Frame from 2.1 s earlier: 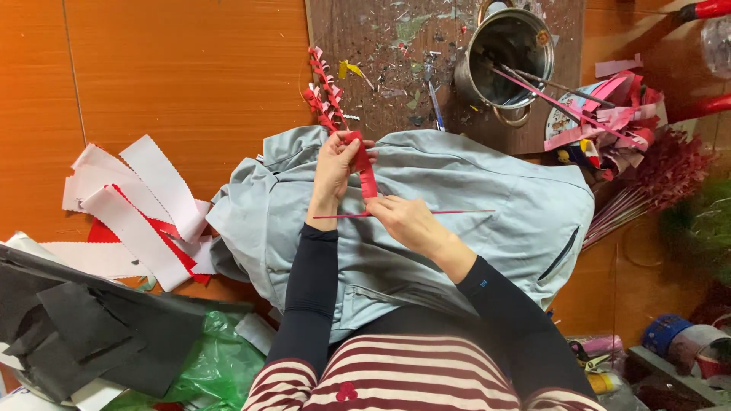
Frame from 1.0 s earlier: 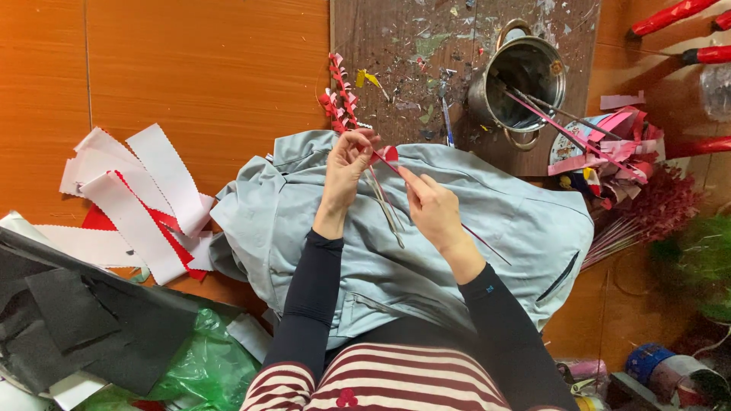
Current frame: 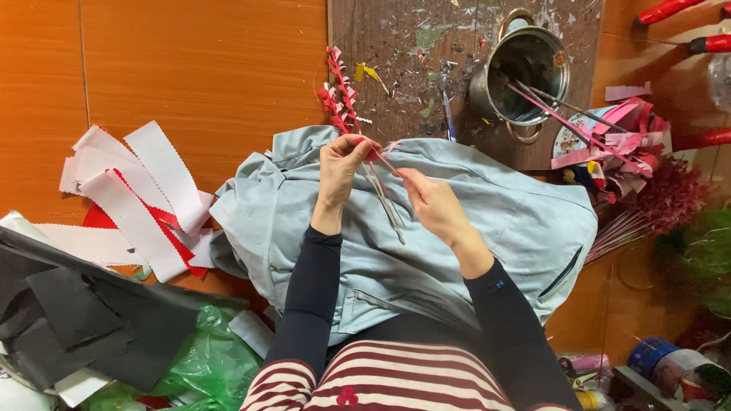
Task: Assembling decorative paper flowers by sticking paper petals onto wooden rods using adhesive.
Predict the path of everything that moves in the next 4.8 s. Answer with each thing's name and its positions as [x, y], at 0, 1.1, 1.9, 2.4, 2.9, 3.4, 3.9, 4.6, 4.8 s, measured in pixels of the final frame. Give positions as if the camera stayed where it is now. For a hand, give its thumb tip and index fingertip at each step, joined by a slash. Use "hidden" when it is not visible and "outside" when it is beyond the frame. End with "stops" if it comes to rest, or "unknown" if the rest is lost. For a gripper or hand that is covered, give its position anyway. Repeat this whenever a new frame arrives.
thin red wooden rod: [426, 195] [412, 180] [408, 168] [402, 160] [398, 162] [394, 160] [393, 163] [393, 156] [394, 156]
red fringed paper strip: [376, 151] [380, 147] [379, 143] [372, 129] [374, 128] [370, 127] [373, 131] [369, 127] [367, 128]
thin pink wooden rod: [574, 128] [574, 128] [574, 128] [574, 128] [574, 128] [574, 128] [566, 117] [526, 205] [485, 208]
left hand: [367, 143]/[371, 143] [387, 155]/[386, 148] [381, 142]/[379, 139] [393, 150]/[389, 146] [388, 145]/[382, 142] [377, 141]/[373, 138] stops
right hand: [403, 184]/[397, 171] [408, 173]/[412, 171] [412, 176]/[417, 168] [409, 177]/[415, 170] [400, 174]/[406, 169] [412, 162]/[413, 160] [537, 83]/[535, 83] [514, 162]/[514, 149] [457, 177]/[454, 166]

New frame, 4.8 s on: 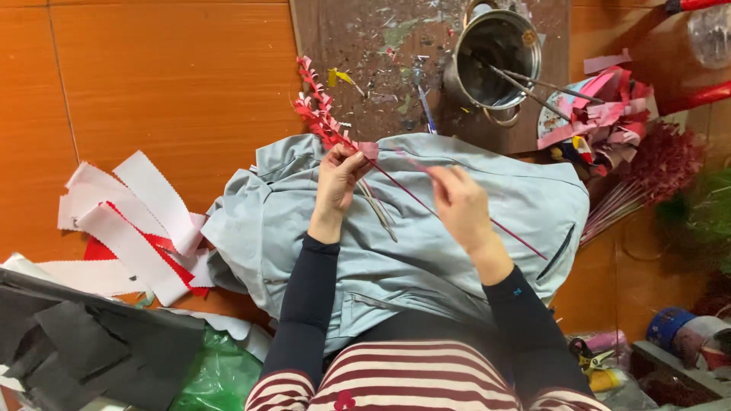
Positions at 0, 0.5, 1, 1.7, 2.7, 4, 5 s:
thin red wooden rod: [375, 166] [376, 165] [373, 170] [368, 168] [357, 160] hidden hidden
thin pink wooden rod: [473, 205] [502, 172] [544, 97] stops
left hand: [358, 153]/[351, 155] [360, 154]/[354, 156] [358, 153]/[349, 153] [350, 148]/[338, 144] [332, 148]/[321, 142] [322, 163]/[321, 163] [415, 198]/[414, 173]
right hand: [435, 180]/[430, 169] [480, 135]/[476, 125] [385, 187]/[386, 180] [384, 184]/[385, 180] [378, 190]/[373, 176] [560, 162]/[556, 157] [517, 231]/[515, 214]

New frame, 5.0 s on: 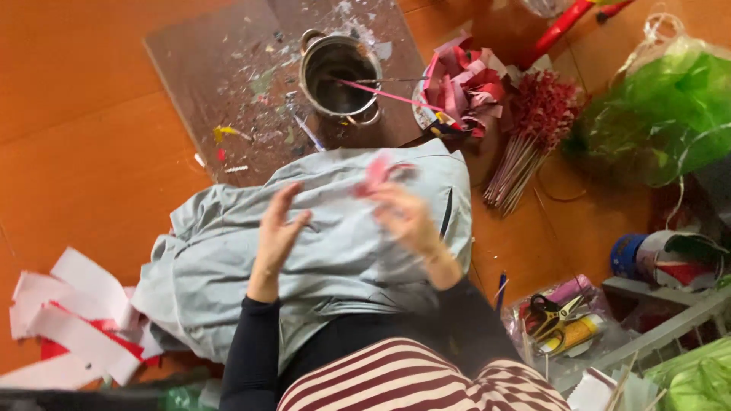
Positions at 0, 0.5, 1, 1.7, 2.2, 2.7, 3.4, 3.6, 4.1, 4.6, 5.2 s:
thin pink wooden rod: [395, 97] [395, 97] [395, 97] [395, 97] [395, 97] [395, 97] [406, 97] [405, 97] [407, 177] [355, 196] [317, 262]
red fringed paper strip: [383, 183] [273, 224] [258, 228] [261, 228] [258, 227] [184, 258] [290, 241] [293, 246] [279, 250] [262, 241] [264, 229]
pink fringed paper strip: [377, 170] [326, 223] [305, 229] [287, 238] [291, 240] [307, 209] [305, 154] stops
left hand: [301, 208]/[293, 187] [266, 219]/[270, 219] [250, 225]/[255, 219] [271, 225]/[272, 224] [263, 222]/[262, 223] [152, 252]/[157, 250] [267, 225]/[272, 225] [267, 232]/[272, 229] [255, 236]/[255, 232] [245, 234]/[244, 231] [251, 224]/[249, 220]
right hand: [379, 208]/[370, 194] outside/[498, 389] outside/[493, 394] [284, 229]/[286, 223] [287, 226]/[279, 217] [312, 178]/[308, 174] [379, 84]/[381, 88] [372, 88]/[373, 91] [380, 163]/[376, 149] [360, 192]/[352, 181] [336, 246]/[324, 234]

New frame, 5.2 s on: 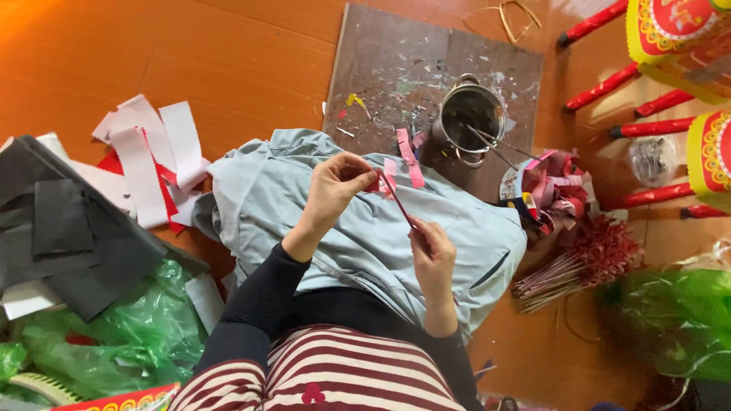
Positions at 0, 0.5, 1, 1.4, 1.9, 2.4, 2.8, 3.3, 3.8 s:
red fringed paper strip: [376, 183] [391, 182] [394, 190] [383, 198] [383, 192] [379, 182] [381, 187] stops
left hand: [371, 172]/[370, 169] [372, 176]/[370, 169] [372, 182]/[374, 179] [370, 182]/[371, 180] [367, 172]/[369, 171] [380, 188]/[385, 178] [387, 196]/[387, 181] [389, 206]/[393, 198] [386, 218]/[390, 209]

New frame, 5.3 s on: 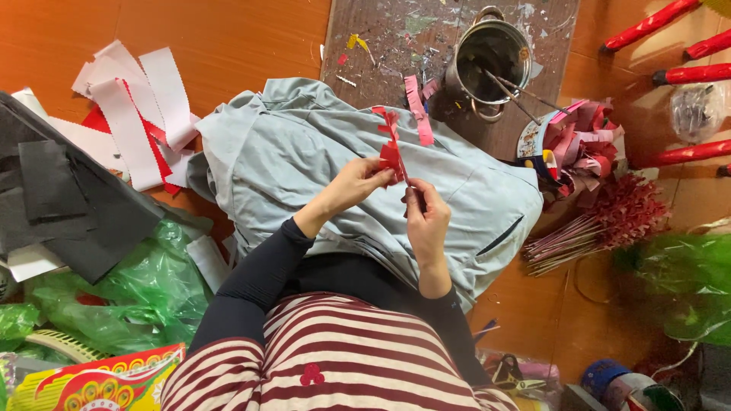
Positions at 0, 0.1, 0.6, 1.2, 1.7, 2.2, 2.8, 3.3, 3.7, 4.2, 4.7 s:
red fringed paper strip: [391, 156] [390, 158] [396, 161] [398, 158] [395, 157] [396, 161] [395, 152] [395, 154] [391, 152] [391, 148] [384, 140]
small pink paper scrap: hidden hidden hidden hidden [426, 181] [444, 186] [466, 192] [467, 142] hidden hidden hidden
left hand: [392, 174]/[399, 174] [392, 174]/[399, 170] [399, 183]/[405, 175] [399, 171]/[402, 165] [397, 170]/[399, 168] [399, 179]/[403, 172] [404, 177]/[406, 170] [401, 175]/[404, 169] [397, 168]/[398, 162] [398, 168]/[396, 165] [397, 158]/[390, 155]
right hand: [408, 190]/[408, 181] [408, 188]/[409, 176] [407, 184]/[409, 182] [411, 185]/[413, 184] [411, 186]/[417, 175] [404, 184]/[406, 167] [410, 183]/[424, 171] [408, 182]/[403, 181] [401, 191]/[410, 193] stops

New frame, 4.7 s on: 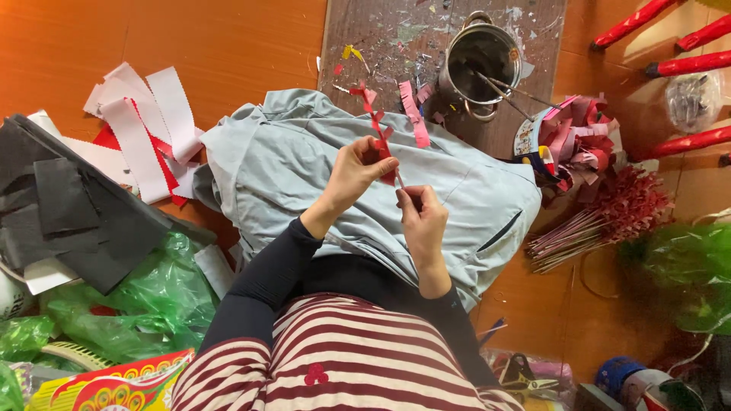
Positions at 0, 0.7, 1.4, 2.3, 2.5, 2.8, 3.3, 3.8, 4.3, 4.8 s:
thin pink wooden rod: [399, 178] [391, 145] [378, 141] [374, 135] [373, 135] [373, 138] [375, 134] [393, 134] [406, 143] [432, 121]
red fringed paper strip: [380, 142] [372, 117] [365, 112] [353, 112] [353, 114] [352, 115] [356, 111] [377, 92] [397, 86] [436, 66]
dark glue brush stick: [506, 97] [506, 97] [498, 98] [428, 140] [409, 157] [473, 118] [490, 88] stops
left hand: [394, 159]/[388, 156] [381, 129]/[386, 135] [372, 129]/[371, 128] [365, 126]/[360, 126] [363, 125]/[359, 125] [364, 126]/[358, 126] [369, 127]/[365, 127] [392, 134]/[388, 119] [402, 136]/[395, 116] [410, 134]/[411, 104]
right hand: [400, 190]/[404, 193] [401, 168]/[403, 167] [507, 118]/[504, 103] [439, 172]/[436, 161] [426, 192]/[424, 180] [479, 152]/[482, 143] [393, 159]/[398, 152] [409, 168]/[412, 164] [417, 194]/[423, 188] [436, 208]/[443, 188]

